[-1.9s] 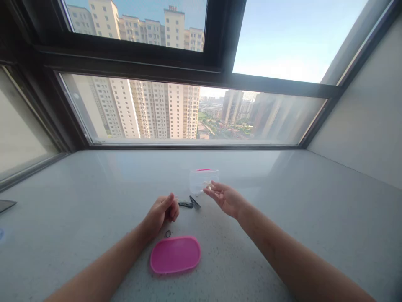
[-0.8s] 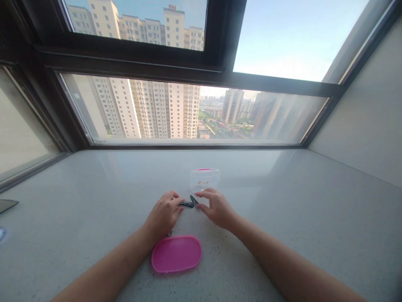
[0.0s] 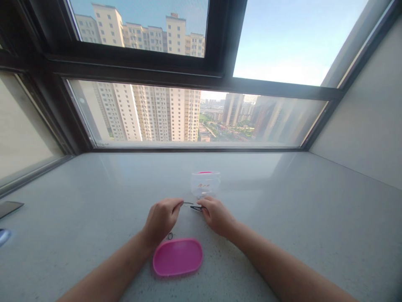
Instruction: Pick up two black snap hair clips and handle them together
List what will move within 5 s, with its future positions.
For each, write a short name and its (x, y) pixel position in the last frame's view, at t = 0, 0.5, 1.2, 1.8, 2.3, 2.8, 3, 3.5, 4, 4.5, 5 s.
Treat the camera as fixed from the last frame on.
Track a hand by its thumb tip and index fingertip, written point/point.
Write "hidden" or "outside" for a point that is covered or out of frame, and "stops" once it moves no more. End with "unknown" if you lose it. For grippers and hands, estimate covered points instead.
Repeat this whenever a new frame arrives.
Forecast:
black snap hair clip: (187, 203) (179, 200) (187, 206) stops
left hand: (181, 204)/(185, 203) (180, 203)/(182, 194) (190, 211)/(189, 207) (190, 212)/(189, 209) (191, 215)/(190, 211) (190, 215)/(190, 210) (190, 215)/(191, 209) stops
right hand: (204, 209)/(195, 205) (204, 209)/(199, 205) (195, 208)/(198, 206) (194, 214)/(194, 210) (193, 214)/(196, 210) (193, 215)/(193, 210) (195, 216)/(196, 208) (194, 213)/(194, 209) (195, 214)/(195, 214) (195, 218)/(194, 217) (195, 217)/(194, 213)

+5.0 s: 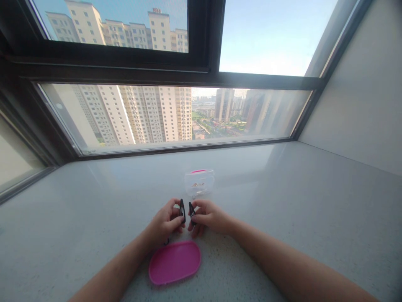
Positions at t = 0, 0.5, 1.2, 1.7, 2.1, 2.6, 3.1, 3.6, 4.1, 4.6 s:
left hand: (186, 218)/(186, 208) (185, 218)/(186, 209) (185, 218)/(185, 209) (181, 212)/(184, 207) (182, 209)/(183, 208) (183, 212)/(183, 209) (183, 216)/(184, 208) (184, 216)/(185, 208) (184, 216)/(184, 208) (183, 212)/(183, 207)

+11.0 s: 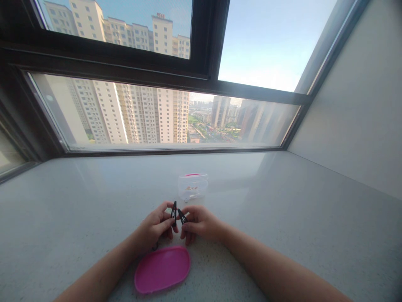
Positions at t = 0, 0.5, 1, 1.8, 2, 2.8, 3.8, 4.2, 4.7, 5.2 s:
left hand: (177, 218)/(178, 212) (177, 217)/(177, 214) (179, 219)/(178, 216) (178, 220)/(179, 220) (177, 219)/(178, 220) (178, 219)/(178, 221) (177, 217)/(177, 217) stops
right hand: (182, 229)/(177, 220) (181, 227)/(181, 225) (181, 228)/(183, 226) (182, 225)/(182, 228) (182, 225)/(183, 228) stops

